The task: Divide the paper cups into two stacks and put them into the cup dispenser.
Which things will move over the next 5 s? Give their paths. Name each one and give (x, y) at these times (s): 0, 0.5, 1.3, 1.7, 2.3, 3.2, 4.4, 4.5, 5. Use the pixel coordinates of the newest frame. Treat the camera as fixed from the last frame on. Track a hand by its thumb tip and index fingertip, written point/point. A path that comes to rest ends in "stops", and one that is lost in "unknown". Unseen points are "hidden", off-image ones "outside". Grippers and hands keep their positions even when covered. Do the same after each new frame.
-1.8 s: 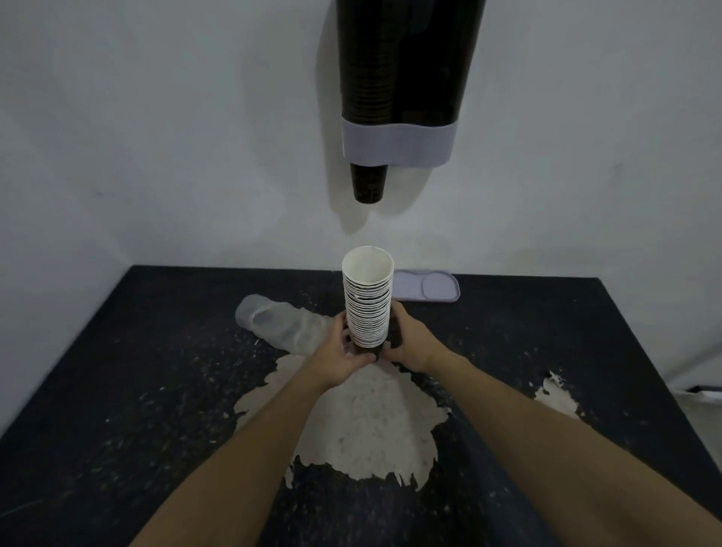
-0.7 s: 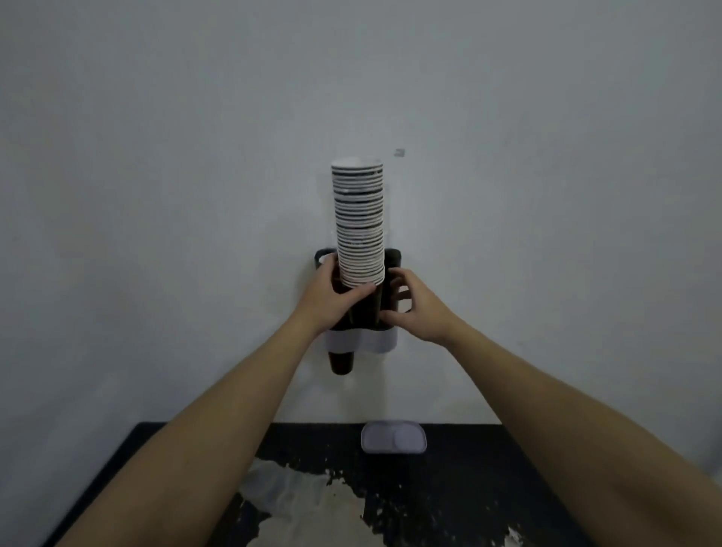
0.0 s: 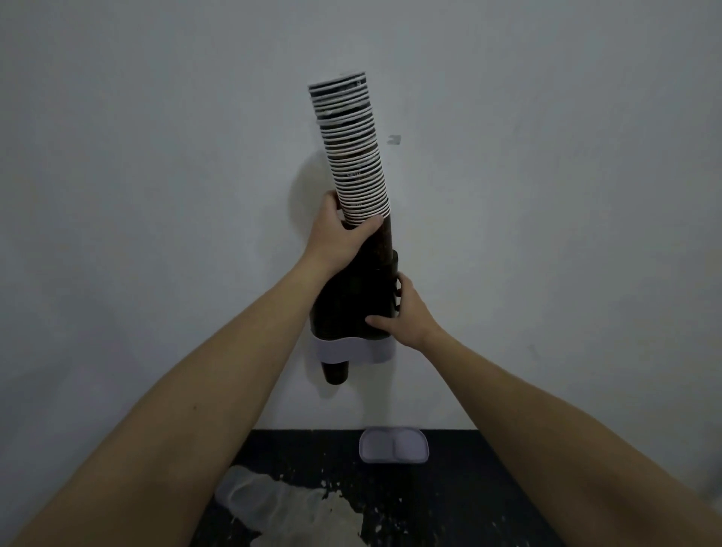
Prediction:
stack of paper cups: (357, 171) (378, 214) (373, 300) (373, 306) (373, 308) (369, 322) stops
left hand: (381, 217)/(352, 196) (396, 254)/(367, 227) (390, 252)/(345, 209) (385, 277)/(379, 266) (381, 273)/(379, 274) (268, 319)/(272, 289) (351, 376)/(330, 356) (349, 375)/(332, 356) (349, 388)/(334, 371)
right hand: (369, 319)/(394, 276) (362, 315)/(392, 273) (364, 316)/(392, 273) (365, 316)/(392, 273) (364, 317)/(392, 274) (373, 376)/(409, 336) (359, 377)/(379, 361) (361, 377)/(379, 361) (365, 390)/(381, 367)

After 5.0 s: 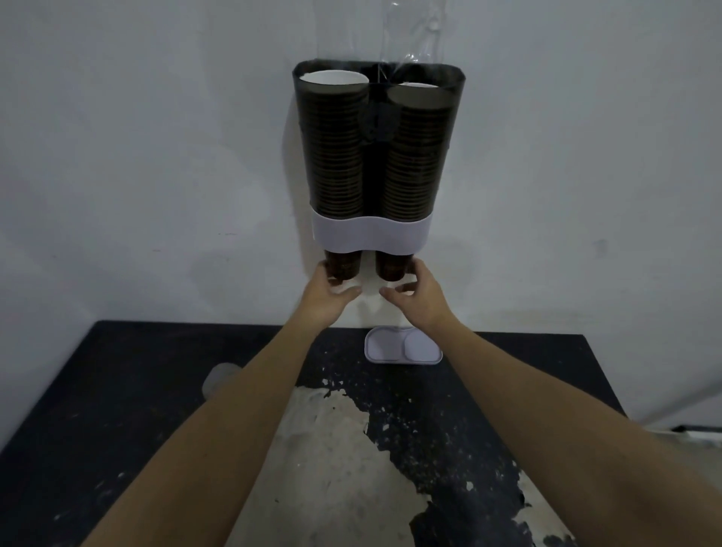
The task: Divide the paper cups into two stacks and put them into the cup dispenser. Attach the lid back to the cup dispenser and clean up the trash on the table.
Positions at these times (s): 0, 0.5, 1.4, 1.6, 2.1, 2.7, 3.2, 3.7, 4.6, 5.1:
lavender dispenser lid: (403, 345) (403, 344) (388, 311) (383, 274) (399, 98) (389, 69) (380, 68) (384, 71) stops
left hand: (360, 285)/(340, 263) (376, 342)/(371, 334) (338, 304)/(334, 305) (323, 273)/(319, 275) (302, 84)/(279, 78) (324, 60)/(289, 49) (309, 58)/(294, 57) (372, 53)/(340, 35) (263, 14)/(237, 5) (188, 249)/(175, 234)
right hand: (381, 287)/(401, 260) (425, 346)/(443, 332) (434, 303)/(433, 297) (441, 275)/(445, 269) (489, 149)/(509, 119) (458, 100)/(481, 67) (442, 95)/(460, 71) (407, 48)/(427, 51) (276, 50)/(295, 29) (205, 297)/(224, 261)

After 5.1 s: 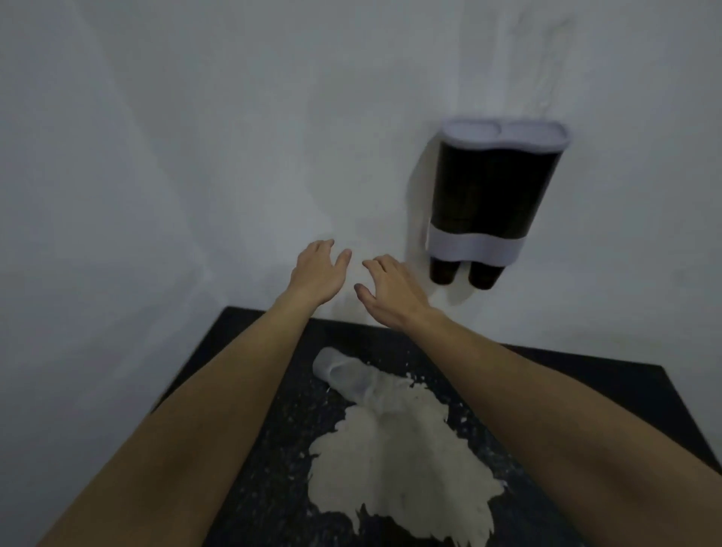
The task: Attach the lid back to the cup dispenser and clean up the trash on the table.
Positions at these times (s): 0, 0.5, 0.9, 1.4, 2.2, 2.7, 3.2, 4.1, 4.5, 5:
clear plastic cup wrapper: (359, 380) (363, 387) (373, 370) (379, 305) (385, 338) (384, 386) (363, 502) outside outside outside
left hand: (348, 249)/(330, 240) (363, 378)/(352, 372) (372, 355)/(374, 360) (389, 301)/(400, 307) (403, 339)/(404, 336) (391, 381)/(386, 381) (352, 505)/(371, 496) outside outside outside
right hand: (357, 283)/(365, 261) (358, 414)/(373, 367) (369, 383)/(369, 362) (366, 321)/(374, 290) (397, 347)/(384, 349) (377, 407)/(384, 365) (366, 509)/(357, 506) outside outside outside

